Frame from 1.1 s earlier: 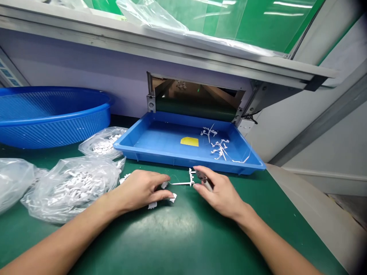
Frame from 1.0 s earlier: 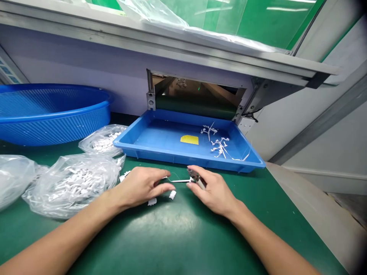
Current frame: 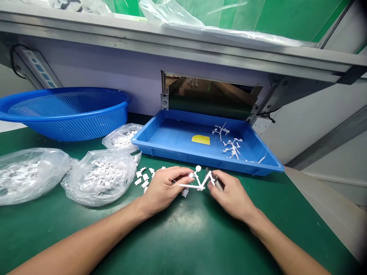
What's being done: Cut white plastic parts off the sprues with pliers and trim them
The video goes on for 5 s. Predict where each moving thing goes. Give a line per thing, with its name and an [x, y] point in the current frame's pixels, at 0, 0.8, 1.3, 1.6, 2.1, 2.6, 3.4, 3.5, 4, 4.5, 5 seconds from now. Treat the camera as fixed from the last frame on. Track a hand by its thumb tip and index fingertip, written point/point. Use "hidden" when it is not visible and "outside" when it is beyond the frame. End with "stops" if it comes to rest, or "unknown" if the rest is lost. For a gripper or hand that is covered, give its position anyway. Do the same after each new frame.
grey-handled cutting pliers: [217, 183] [206, 187] [221, 178] [193, 213] [216, 180] [235, 168] [212, 185] [212, 185] [224, 180] [208, 194] [204, 192]
white plastic sprue: [200, 186] [202, 195] [193, 205] [192, 215] [203, 200] [198, 161] [205, 164] [200, 164] [157, 170] [157, 170] [169, 161]
left hand: [192, 177]/[196, 176] [194, 184]/[198, 182] [191, 181]/[195, 178] [155, 160]/[158, 164] [160, 173]/[160, 168] [197, 170]/[194, 169] [203, 177]/[199, 177] [204, 178]/[200, 179] [210, 178]/[205, 178] [119, 128]/[119, 129] [149, 161]/[149, 166]
right hand: [211, 184]/[209, 181] [208, 194]/[204, 191] [217, 186]/[211, 182] [193, 217]/[183, 215] [204, 191]/[203, 187] [220, 174]/[217, 169] [214, 189]/[209, 185] [214, 190]/[209, 187] [217, 185]/[212, 178] [209, 198]/[201, 196] [212, 199]/[204, 193]

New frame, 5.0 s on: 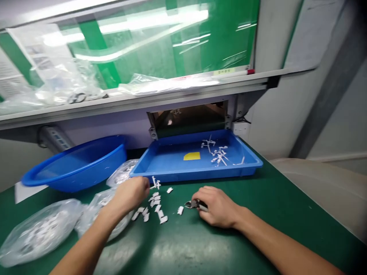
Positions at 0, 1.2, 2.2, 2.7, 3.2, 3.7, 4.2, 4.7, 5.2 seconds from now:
grey-handled cutting pliers: [197, 205] [194, 208] [204, 197] [207, 191] [217, 177] [213, 176] [207, 188] [205, 188] [211, 187]
white plastic sprue: [220, 154] [222, 142] [187, 178] [184, 192] [201, 191] [193, 172] [191, 162] [204, 170] [196, 186]
left hand: [147, 189]/[148, 193] [222, 141]/[219, 143] [189, 189]/[187, 192] [192, 190]/[190, 191] [167, 176]/[165, 177] [187, 183]/[188, 174] [186, 175]/[187, 174] [192, 182]/[196, 181] [145, 181]/[146, 179]
right hand: [205, 210]/[196, 206] [200, 218]/[197, 208] [205, 201]/[197, 197] [205, 198]/[207, 202] [206, 185]/[205, 184] [206, 191]/[199, 175] [209, 195]/[201, 188] [211, 194]/[203, 189] [205, 193]/[202, 189]

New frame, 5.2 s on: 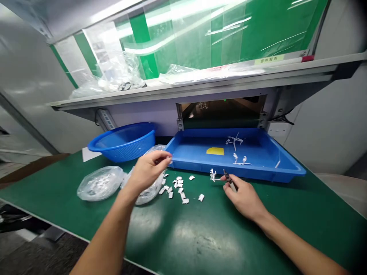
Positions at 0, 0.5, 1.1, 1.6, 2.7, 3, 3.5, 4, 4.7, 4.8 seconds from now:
grey-handled cutting pliers: [231, 182] [222, 183] [232, 178] [237, 175] [227, 190] [251, 179] [250, 198] [245, 202] [242, 203] [242, 203]
white plastic sprue: [216, 177] [209, 183] [218, 177] [212, 161] [215, 174] [220, 176] [257, 186] hidden hidden hidden
small rectangular white plastic part: hidden hidden [211, 179] [207, 171] [194, 175] [190, 176] [185, 178] [198, 182] [192, 183] [192, 183]
left hand: [171, 162]/[172, 161] [196, 176]/[199, 174] [214, 183]/[214, 191] [208, 173]/[212, 175] [212, 183]/[214, 188] [190, 177]/[189, 185] [185, 182]/[188, 179] [197, 187]/[201, 185] [193, 185]/[197, 188] [193, 185]/[198, 187]
right hand: [224, 186]/[221, 181] [221, 189]/[215, 179] [224, 183]/[224, 185] [229, 180]/[226, 174] [230, 196]/[229, 200] [245, 186]/[239, 184] [250, 205]/[247, 199] [246, 210]/[246, 200] [194, 185]/[193, 185] [194, 183]/[193, 183]

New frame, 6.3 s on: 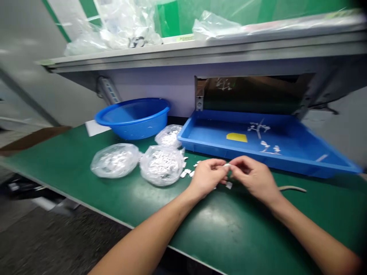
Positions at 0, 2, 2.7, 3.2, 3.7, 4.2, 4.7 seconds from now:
small rectangular white plastic part: [229, 185] [229, 185] [230, 182] [224, 178] [224, 172] [227, 173] [230, 174]
right hand: [229, 168]/[228, 168] [209, 196]/[207, 187] [232, 186]/[231, 182] [230, 180]/[229, 180] [230, 174]/[224, 172] [231, 172]/[227, 171] [236, 171]/[232, 169]

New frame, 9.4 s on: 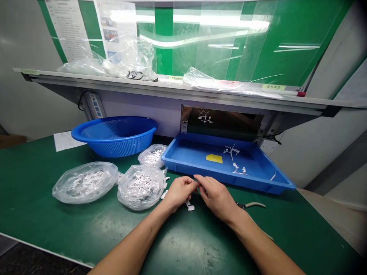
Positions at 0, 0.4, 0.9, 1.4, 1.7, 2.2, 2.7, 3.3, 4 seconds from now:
left hand: [201, 182]/[196, 189] [201, 180]/[200, 193] [205, 182]/[204, 194] [204, 181]/[203, 195] [204, 182]/[203, 196] [206, 182]/[205, 193] [205, 182]/[205, 179] [206, 180]/[204, 184] [205, 182]/[201, 187]
right hand: [202, 188]/[193, 179] [203, 184]/[198, 185] [205, 183]/[199, 183] [205, 185]/[199, 183] [206, 186]/[199, 185] [207, 185]/[202, 186] [205, 179]/[202, 183] [205, 182]/[201, 179] [205, 185]/[201, 182]

